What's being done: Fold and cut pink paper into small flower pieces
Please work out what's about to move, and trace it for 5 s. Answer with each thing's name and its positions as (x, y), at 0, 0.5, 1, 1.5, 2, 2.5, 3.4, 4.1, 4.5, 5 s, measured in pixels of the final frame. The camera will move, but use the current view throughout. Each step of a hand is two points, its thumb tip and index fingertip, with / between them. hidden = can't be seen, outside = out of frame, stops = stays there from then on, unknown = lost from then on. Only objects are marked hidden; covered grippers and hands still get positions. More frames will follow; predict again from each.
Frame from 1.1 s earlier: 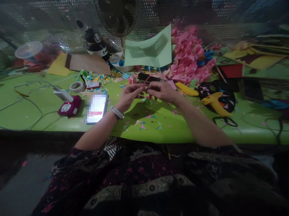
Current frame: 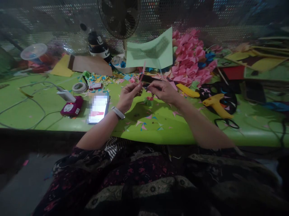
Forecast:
thin pink paper strip: (142, 75) (142, 75) (145, 77) (144, 78) (143, 76) (143, 77) (145, 84) (144, 91) (143, 84) (150, 83)
small blue-handled quilling tool: hidden hidden (146, 85) (145, 87) (145, 85) (145, 85) (165, 74) (150, 88) (152, 85) (159, 82)
left hand: (144, 83)/(142, 88) (143, 82)/(140, 88) (144, 83)/(141, 86) (143, 83)/(139, 88) (142, 83)/(139, 85) (142, 83)/(139, 86) (142, 83)/(141, 86) (145, 86)/(143, 90) (141, 81)/(143, 83) (149, 89)/(149, 90)
right hand: (146, 88)/(148, 92) (145, 90)/(147, 93) (145, 89)/(145, 93) (143, 93)/(139, 91) (144, 89)/(141, 90) (144, 89)/(142, 89) (154, 75)/(156, 80) (144, 94)/(147, 93) (146, 88)/(150, 89) (150, 82)/(153, 86)

